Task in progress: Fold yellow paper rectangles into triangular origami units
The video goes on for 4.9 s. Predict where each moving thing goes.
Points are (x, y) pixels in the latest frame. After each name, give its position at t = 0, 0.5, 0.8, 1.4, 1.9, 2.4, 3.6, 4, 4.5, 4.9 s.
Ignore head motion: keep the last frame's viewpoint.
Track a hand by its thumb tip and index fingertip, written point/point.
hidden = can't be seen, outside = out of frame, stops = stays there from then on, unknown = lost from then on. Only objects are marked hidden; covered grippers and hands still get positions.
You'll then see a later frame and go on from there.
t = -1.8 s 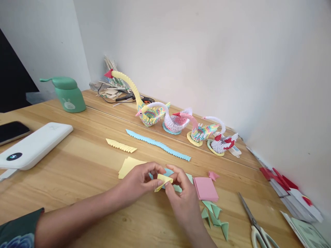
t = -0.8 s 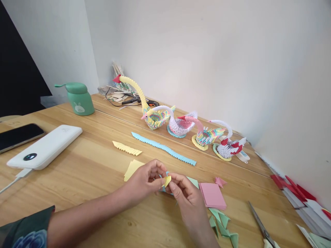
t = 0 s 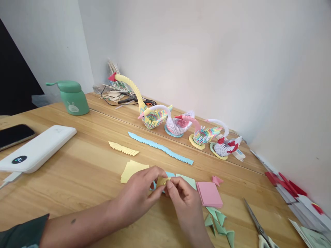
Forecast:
yellow folded paper triangle unit: (163, 181) (163, 180) (163, 181) (163, 182) (170, 175) (166, 177) (164, 184) (163, 188) (163, 188) (164, 185)
left hand: (161, 184)/(165, 181) (159, 183)/(165, 178) (159, 184)/(167, 178) (160, 184)/(171, 176) (164, 183)/(168, 166) (163, 178)/(161, 187) (162, 182)/(159, 189) (160, 184)/(160, 191) (163, 181)/(165, 189) (164, 176)/(162, 184)
right hand: (168, 180)/(165, 187) (168, 181)/(165, 193) (169, 181)/(166, 195) (170, 181)/(166, 191) (175, 177)/(173, 188) (164, 185)/(172, 197) (164, 183)/(164, 176) (167, 187)/(161, 175) (168, 186)/(159, 174) (168, 180)/(164, 172)

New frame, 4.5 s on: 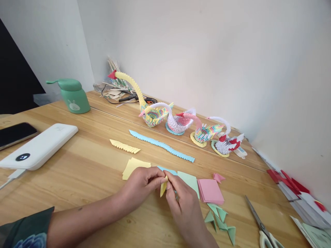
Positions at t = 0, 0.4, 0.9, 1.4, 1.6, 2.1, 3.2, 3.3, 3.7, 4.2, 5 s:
yellow folded paper triangle unit: (164, 185) (165, 182) (167, 180) (168, 181) (168, 180) (168, 181) (167, 179) (167, 177) (168, 178) (167, 182) (167, 177)
left hand: (164, 178)/(166, 186) (165, 173)/(163, 181) (165, 171)/(163, 179) (166, 171)/(165, 179) (166, 173)/(166, 179) (168, 176)/(166, 177) (167, 178)/(163, 182) (167, 177)/(165, 177) (164, 176)/(165, 181) (163, 178)/(162, 185) (167, 178)/(163, 180)
right hand: (169, 184)/(160, 171) (169, 178)/(165, 170) (170, 178)/(166, 176) (172, 175)/(169, 175) (172, 175)/(170, 175) (173, 175)/(169, 175) (171, 182)/(164, 173) (171, 182)/(164, 172) (171, 182)/(167, 169) (171, 183)/(164, 175) (171, 183)/(165, 172)

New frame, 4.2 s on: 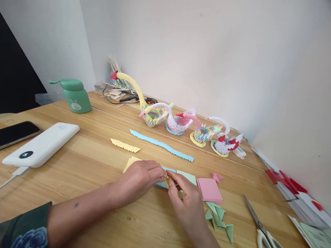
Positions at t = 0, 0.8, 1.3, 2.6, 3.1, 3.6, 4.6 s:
left hand: (163, 176)/(162, 183) (167, 176)/(163, 178) (165, 172)/(162, 179) (167, 175)/(164, 184) (165, 180)/(163, 186) (169, 183)/(161, 188) (167, 187)/(161, 193)
right hand: (171, 181)/(164, 173) (171, 181)/(165, 170) (169, 177)/(166, 179) (170, 175)/(169, 181) (169, 176)/(169, 185) (172, 172)/(170, 183) (174, 174)/(174, 191)

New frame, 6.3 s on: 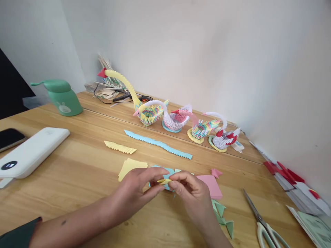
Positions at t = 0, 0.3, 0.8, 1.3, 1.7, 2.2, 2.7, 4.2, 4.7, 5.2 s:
left hand: (162, 182)/(167, 174) (163, 182)/(165, 184) (159, 178)/(161, 180) (161, 186)/(152, 201) (162, 176)/(159, 191) (162, 176)/(157, 191) (163, 174)/(161, 182) (163, 176)/(161, 182) (165, 176)/(161, 183) (165, 174)/(165, 182)
right hand: (170, 181)/(169, 181) (170, 179)/(169, 180) (170, 180)/(170, 181) (168, 182)/(167, 191) (169, 180)/(169, 186) (171, 178)/(168, 186) (172, 180)/(167, 179) (173, 183)/(168, 185) stops

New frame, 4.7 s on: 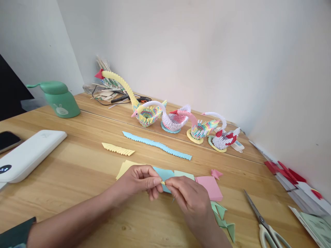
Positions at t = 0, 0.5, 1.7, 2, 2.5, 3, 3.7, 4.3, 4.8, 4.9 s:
yellow folded paper triangle unit: (163, 183) (163, 182) (165, 179) (162, 181) (160, 189) (151, 192) (160, 190) hidden hidden hidden
yellow chain of origami units: (118, 149) (118, 149) (122, 151) (133, 155) (141, 184) (137, 188) (142, 186) (129, 154) (110, 154) (110, 154)
left hand: (163, 179)/(160, 186) (163, 176)/(164, 185) (127, 153)/(132, 150) (137, 157)/(138, 155) (143, 187)/(149, 187) (145, 194)/(147, 194) (149, 194)/(155, 193) (136, 158)/(140, 151) (136, 158)/(143, 159) (136, 159)/(144, 161)
right hand: (171, 184)/(165, 186) (170, 184)/(165, 188) (174, 183)/(170, 186) (174, 185)/(167, 187) (168, 191)/(162, 193) (163, 197)/(153, 194) (159, 188)/(158, 188) (164, 186)/(159, 188) (133, 188)/(131, 177) (134, 188)/(131, 176)

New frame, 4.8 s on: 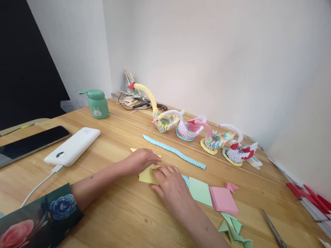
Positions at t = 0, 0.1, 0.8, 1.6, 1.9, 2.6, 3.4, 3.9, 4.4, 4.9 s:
yellow rectangular paper sheet: (149, 174) (149, 174) (149, 174) (149, 174) (149, 174) (149, 174) (150, 177) (152, 176) (167, 177) (169, 172)
left hand: (156, 158)/(161, 161) (157, 160)/(162, 163) (159, 168)/(165, 169) (159, 168)/(165, 170) (159, 169)/(166, 172) (159, 165)/(166, 167) (159, 165)/(165, 165) (161, 156)/(166, 157) (168, 170)/(165, 173) (170, 166)/(172, 170)
right hand: (153, 186)/(152, 175) (153, 186)/(152, 174) (160, 186)/(157, 192) (158, 205)/(156, 197) unknown

